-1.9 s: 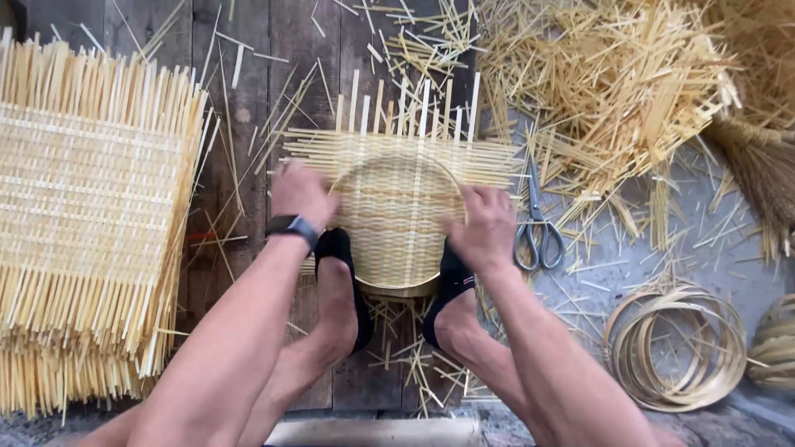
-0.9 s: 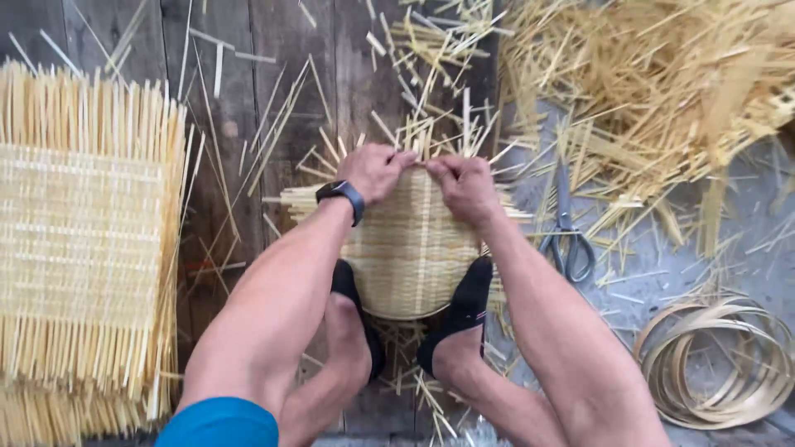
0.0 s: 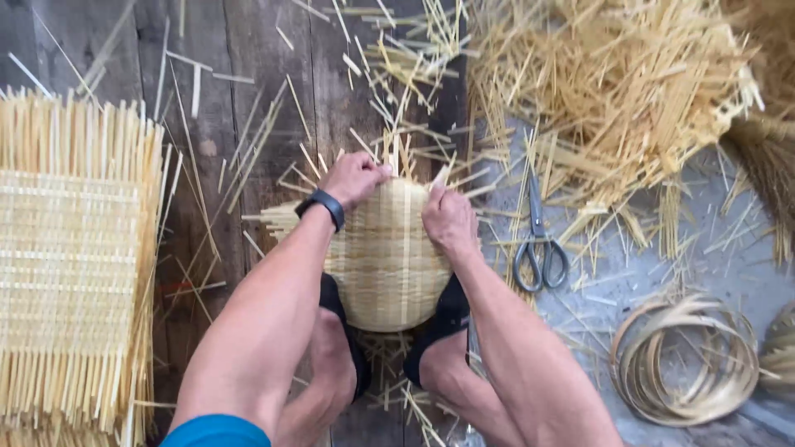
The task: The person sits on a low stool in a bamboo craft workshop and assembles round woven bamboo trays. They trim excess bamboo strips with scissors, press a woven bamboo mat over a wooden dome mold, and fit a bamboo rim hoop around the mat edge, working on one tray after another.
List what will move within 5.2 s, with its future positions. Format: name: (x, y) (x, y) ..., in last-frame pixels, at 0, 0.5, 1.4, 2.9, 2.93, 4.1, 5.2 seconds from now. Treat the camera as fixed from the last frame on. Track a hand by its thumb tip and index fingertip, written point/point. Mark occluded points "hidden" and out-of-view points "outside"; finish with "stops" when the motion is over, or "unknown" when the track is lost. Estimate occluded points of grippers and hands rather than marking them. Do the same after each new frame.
woven bamboo mat: (388, 246) (387, 258) (452, 218) (386, 239) (385, 231) (401, 250) (395, 252)
bamboo rim hoop: (388, 255) (388, 260) (452, 223) (389, 243) (390, 233) (404, 253) (402, 249)
round wooden dome mold: hidden hidden hidden (389, 241) (389, 231) (405, 250) (403, 247)
metal scissors: (538, 236) (538, 236) (538, 236) (463, 268) (462, 262) (490, 223) (495, 220)
left hand: (390, 164)/(374, 178) (331, 184)/(322, 172) (446, 210)/(393, 178) (431, 299)/(385, 204) (431, 295)/(385, 201) (443, 274)/(424, 223) (435, 287)/(398, 209)
right hand: (437, 178)/(437, 202) (339, 179)/(358, 177) (639, 281)/(647, 292) (445, 280)/(448, 298) (448, 279)/(451, 295) (490, 238)/(519, 225) (509, 233)/(526, 230)

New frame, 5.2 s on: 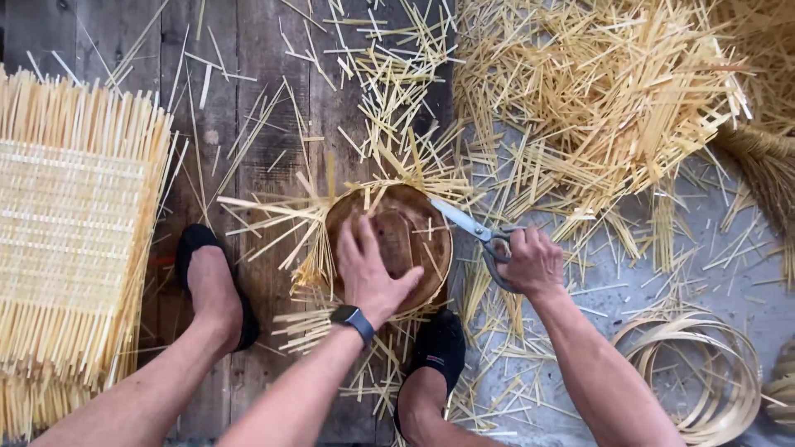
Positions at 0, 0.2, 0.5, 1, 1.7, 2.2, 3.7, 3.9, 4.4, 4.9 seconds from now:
woven bamboo mat: (383, 251) (385, 251) (383, 253) (382, 253) (377, 254) (381, 250) (386, 261) (384, 258) (388, 265) (387, 272)
bamboo rim hoop: (389, 248) (391, 247) (391, 254) (386, 255) (379, 258) (381, 253) (386, 261) (384, 258) (388, 265) (387, 272)
round wooden dome mold: (390, 247) (393, 246) (392, 253) (388, 254) (379, 258) (382, 251) (387, 260) (385, 258) (389, 263) (388, 272)
metal scissors: (486, 235) (470, 226) (483, 234) (461, 223) (474, 232) (471, 230) (458, 224) (460, 221) (457, 226) (553, 230)
left hand: (420, 288)/(386, 211) (419, 270)/(368, 215) (409, 279)/(379, 211) (399, 293)/(401, 216) (383, 294)/(408, 229) (420, 281)/(391, 226) (401, 295)/(406, 218) (394, 284)/(413, 220) (396, 294)/(413, 227) (413, 278)/(413, 219)
right hand: (498, 247)/(515, 244) (477, 242)/(504, 233) (489, 248)/(513, 242) (469, 238)/(497, 222) (488, 243)/(507, 236) (489, 248)/(505, 233) (492, 247)/(494, 227) (491, 253)/(495, 228) (471, 251)/(495, 222) (542, 263)/(579, 254)

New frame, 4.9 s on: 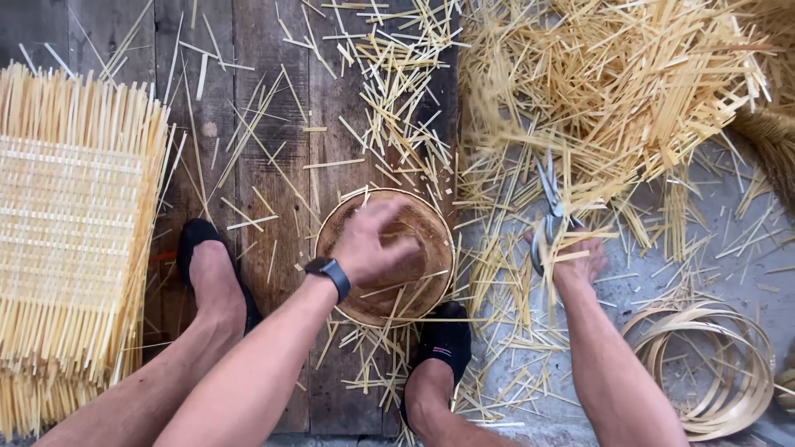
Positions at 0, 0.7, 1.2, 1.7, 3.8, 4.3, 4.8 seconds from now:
woven bamboo mat: (385, 257) (390, 256) (393, 263) (398, 240) outside stops
bamboo rim hoop: (385, 257) (390, 256) (393, 263) (398, 240) outside stops
round wooden dome mold: (386, 257) (391, 257) (393, 262) (398, 239) (449, 261) (389, 219) (402, 221)
metal scissors: (554, 214) (581, 219) stops
woven bamboo mat: (65, 223) (65, 223) (65, 223) (65, 223) hidden hidden (122, 157)
left hand: (412, 263)/(412, 203) (431, 202)/(422, 202) (343, 229)/(334, 229) (352, 271)/(364, 269) (391, 219)/(399, 245) unknown
right hand: (543, 247)/(581, 237) (448, 251)/(452, 252) (455, 267)/(456, 263) (446, 279)/(438, 280) (473, 310)/(483, 247) (445, 254)/(439, 255) (455, 262)/(445, 271)

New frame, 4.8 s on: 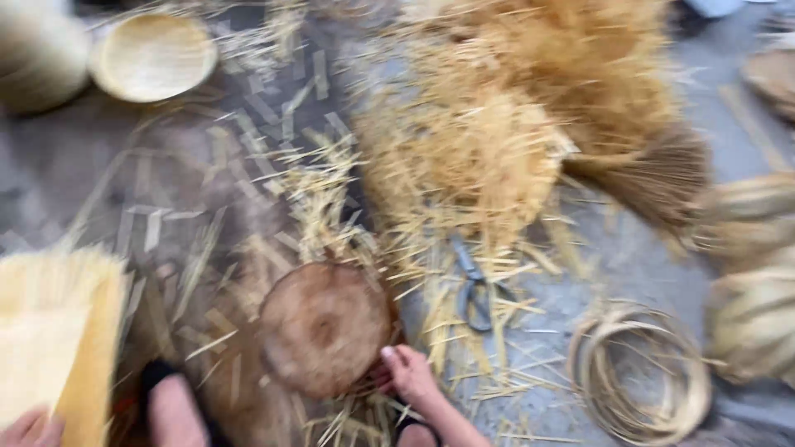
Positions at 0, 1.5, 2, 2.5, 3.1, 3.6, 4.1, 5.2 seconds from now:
woven bamboo mat: (43, 348) (310, 309) (314, 295) (321, 297) (320, 297) (326, 296) stops
bamboo rim hoop: hidden hidden hidden (644, 366) (619, 353) (661, 369) (412, 261) (356, 302)
left hand: outside/(74, 390) (305, 355)/(261, 328) (335, 384)/(336, 322) (346, 379)/(342, 322) (343, 383)/(342, 318) (346, 377)/(346, 312) (316, 267)/(346, 263) (255, 269)/(278, 296)
right hand: (384, 349)/(380, 361) (366, 326)/(379, 297) (384, 321)/(398, 297) (583, 387)/(589, 380) (582, 369)/(587, 361) (711, 361)/(708, 367) (536, 218)/(522, 248) (429, 211)/(434, 248)

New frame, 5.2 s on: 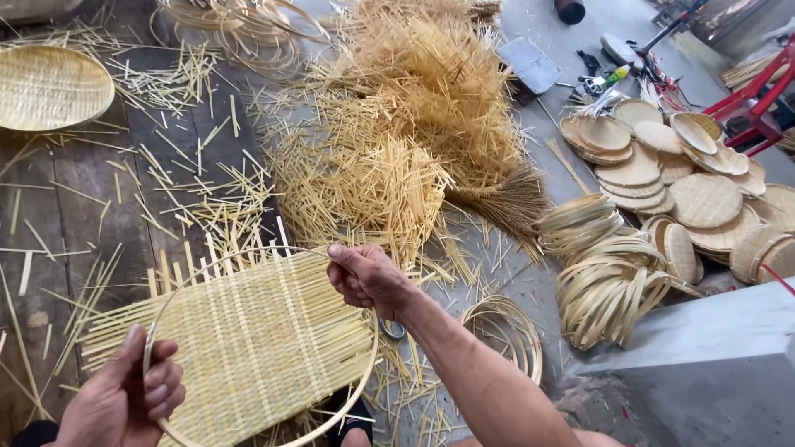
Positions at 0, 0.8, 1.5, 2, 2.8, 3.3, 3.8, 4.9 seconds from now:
bamboo rim hoop: (261, 350) (290, 369) (253, 343) (226, 305) (263, 304) (237, 349) (219, 351) (255, 359)
left hand: (131, 335)/(163, 361) (179, 348)/(191, 387) (104, 338)/(133, 356) (94, 349)/(120, 365) (235, 339)/(233, 340) (101, 336)/(118, 365) (123, 383)/(119, 385) (185, 390)/(170, 388)
right hand: (331, 250)/(338, 284) (310, 274)/(330, 302) (336, 246)/(324, 271) (318, 251)/(301, 277) (309, 250)/(285, 276) (302, 260)/(311, 288) (289, 314)/(279, 292) (316, 313)/(318, 306)

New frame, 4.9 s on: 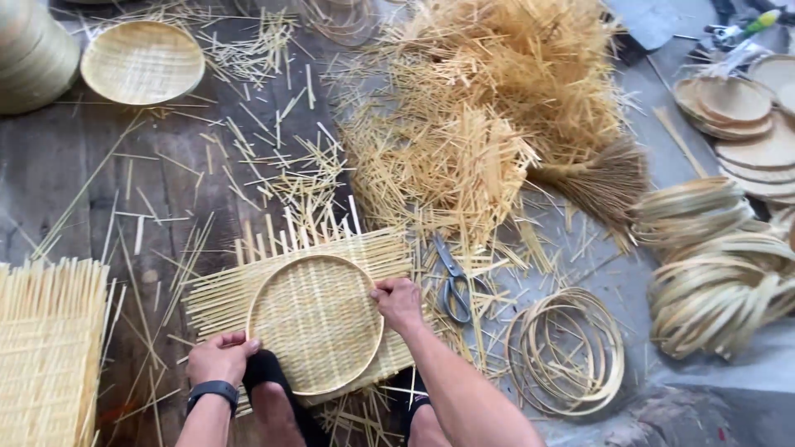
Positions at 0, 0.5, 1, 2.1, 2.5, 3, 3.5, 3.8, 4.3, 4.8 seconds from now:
metal scissors: (455, 273) (455, 273) (455, 273) (455, 273) (455, 273) (455, 273) (455, 273) (455, 273) (427, 269) (436, 286)
woven bamboo mat: (311, 317) (311, 317) (319, 298) (315, 305) (314, 308) (315, 318) (316, 335) (291, 338) (303, 307) (301, 315)
bamboo rim hoop: (316, 325) (314, 330) (329, 315) (320, 313) (316, 311) (315, 323) (316, 340) (291, 341) (301, 305) (303, 310)
left hand: (256, 343)/(244, 339) (249, 348)/(241, 349) (319, 261)/(318, 249) (310, 258)/(298, 282) (316, 257)/(294, 281) (309, 272)/(293, 296) (270, 274)/(268, 294) (275, 288)/(252, 298) (310, 356)/(310, 343) (333, 342)/(296, 276)
right hand: (374, 290)/(376, 283) (380, 292)/(382, 287) (316, 362)/(302, 347) (344, 263)/(361, 274) (343, 258)/(347, 282) (348, 268)/(349, 290) (354, 259)/(358, 272) (428, 276)/(437, 279) (433, 306)/(446, 289) (451, 315)/(447, 283)

